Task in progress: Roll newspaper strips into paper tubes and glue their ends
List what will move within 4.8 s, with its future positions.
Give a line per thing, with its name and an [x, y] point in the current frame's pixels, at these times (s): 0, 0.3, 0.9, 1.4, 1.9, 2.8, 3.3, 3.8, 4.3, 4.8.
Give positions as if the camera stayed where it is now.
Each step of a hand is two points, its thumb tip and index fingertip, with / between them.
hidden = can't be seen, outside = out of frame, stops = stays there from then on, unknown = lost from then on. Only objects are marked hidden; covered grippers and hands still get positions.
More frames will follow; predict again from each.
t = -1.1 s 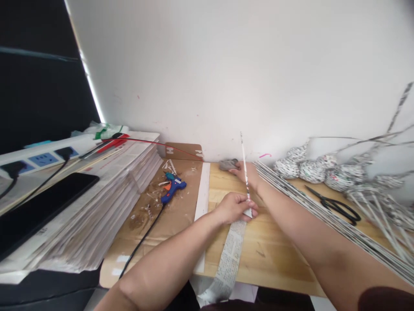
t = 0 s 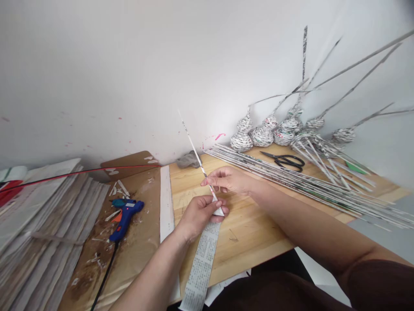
partly rolled newspaper tube: [213, 192] [214, 191] [216, 189] [218, 192] [220, 193] [222, 192] [221, 191] [222, 190] [215, 189] [211, 182]
left hand: [224, 201]/[227, 204] [225, 202]/[228, 204] [227, 203]/[231, 207] [228, 206]/[231, 210] [229, 206]/[233, 211] [231, 207]/[235, 212] [229, 206]/[234, 212] [230, 207]/[235, 214] [224, 199]/[227, 204] [220, 198]/[223, 198]
right hand: [206, 183]/[205, 187] [208, 185]/[211, 187] [210, 176]/[213, 180] [211, 173]/[208, 179] [212, 172]/[212, 178] [214, 171]/[213, 176] [213, 171]/[212, 178] [215, 167]/[215, 173] [212, 186]/[207, 187] [211, 196]/[210, 192]

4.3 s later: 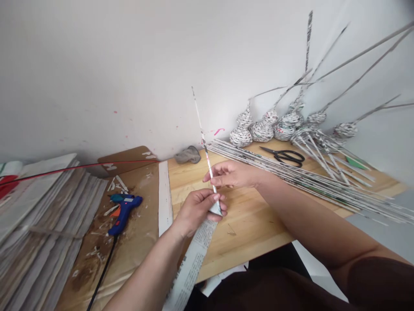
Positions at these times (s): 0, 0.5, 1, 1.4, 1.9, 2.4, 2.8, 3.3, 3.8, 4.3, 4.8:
partly rolled newspaper tube: [213, 185] [210, 178] [214, 171] [232, 143] [247, 145] [238, 151] [237, 151] [236, 154] [219, 164] stops
left hand: [222, 195]/[226, 199] [218, 193]/[221, 193] [219, 200]/[217, 198] [177, 188]/[176, 181] [219, 175]/[218, 169] [172, 140]/[169, 147] [132, 154]/[151, 155] [209, 194]/[207, 172] [196, 154]/[191, 145] [201, 149]/[197, 155] [198, 148]/[194, 154]
right hand: [210, 182]/[205, 182] [209, 192]/[209, 188] [208, 181]/[212, 181] [219, 151]/[224, 153] [220, 150]/[223, 151] [212, 157]/[217, 156] [211, 159]/[215, 158] [209, 162]/[213, 161] [199, 181]/[202, 180] stops

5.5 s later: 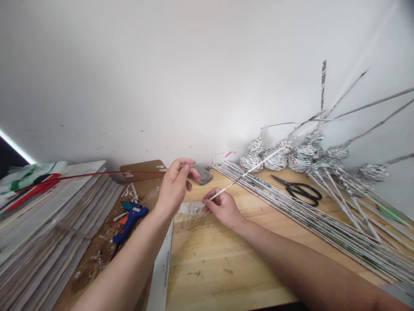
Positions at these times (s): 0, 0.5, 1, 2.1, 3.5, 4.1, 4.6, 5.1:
partly rolled newspaper tube: [225, 188] [234, 200] [229, 204] [225, 211] [219, 219] [213, 218] [213, 227] [205, 220]
left hand: [189, 165]/[195, 162] [194, 205]/[196, 205] [192, 197]/[192, 195] [197, 203]/[194, 196] [179, 191]/[178, 194] [181, 192]/[181, 195] stops
right hand: [203, 200]/[206, 200] [200, 210]/[200, 206] [202, 204]/[199, 200] [204, 205]/[205, 204] [208, 214]/[213, 224] [209, 225]/[217, 228] [205, 221]/[211, 232] [198, 220]/[204, 227]

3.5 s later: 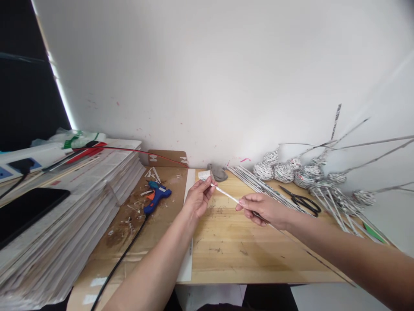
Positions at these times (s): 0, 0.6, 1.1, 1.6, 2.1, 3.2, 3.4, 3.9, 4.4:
partly rolled newspaper tube: [246, 206] [240, 205] [239, 212] [231, 207] [246, 227] [244, 230] [249, 235] [256, 241] [254, 244]
right hand: [239, 201]/[238, 211] [239, 209]/[242, 214] [235, 206]/[236, 217] [227, 205]/[229, 213] [222, 198]/[221, 207] [222, 205]/[221, 212] [227, 211]/[226, 218] [237, 214]/[232, 225] [236, 218]/[232, 230]

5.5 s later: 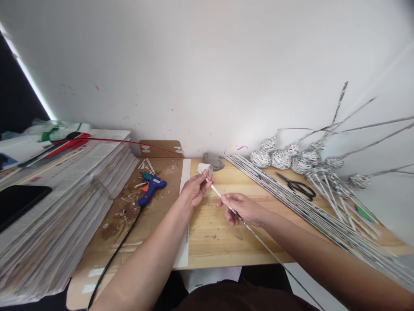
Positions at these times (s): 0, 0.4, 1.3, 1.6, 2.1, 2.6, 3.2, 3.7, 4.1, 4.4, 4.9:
partly rolled newspaper tube: [245, 223] [243, 221] [246, 221] [246, 222] [249, 224] [245, 223] [248, 227] [250, 230] stops
right hand: [222, 197]/[220, 207] [215, 193]/[220, 201] [220, 190]/[217, 201] [222, 195]/[223, 203] [220, 193]/[221, 203] [222, 195]/[223, 203] [218, 190]/[214, 200] [217, 186]/[216, 196] [224, 199]/[222, 209] [229, 200]/[223, 212] [225, 199]/[224, 210]

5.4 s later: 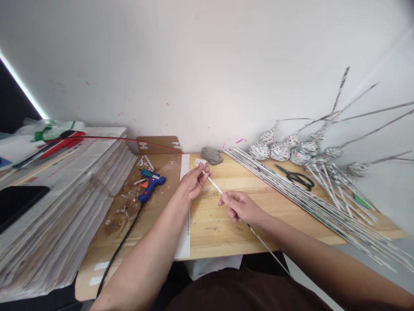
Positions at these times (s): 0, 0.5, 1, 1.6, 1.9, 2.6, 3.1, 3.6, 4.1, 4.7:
right hand: [224, 196]/[226, 206] [234, 195]/[229, 209] [235, 199]/[229, 211] [229, 200]/[225, 207] [225, 199]/[230, 208] [218, 193]/[222, 195] [220, 189]/[221, 196] [221, 190]/[220, 202] [234, 198]/[230, 214] [234, 199]/[231, 214]

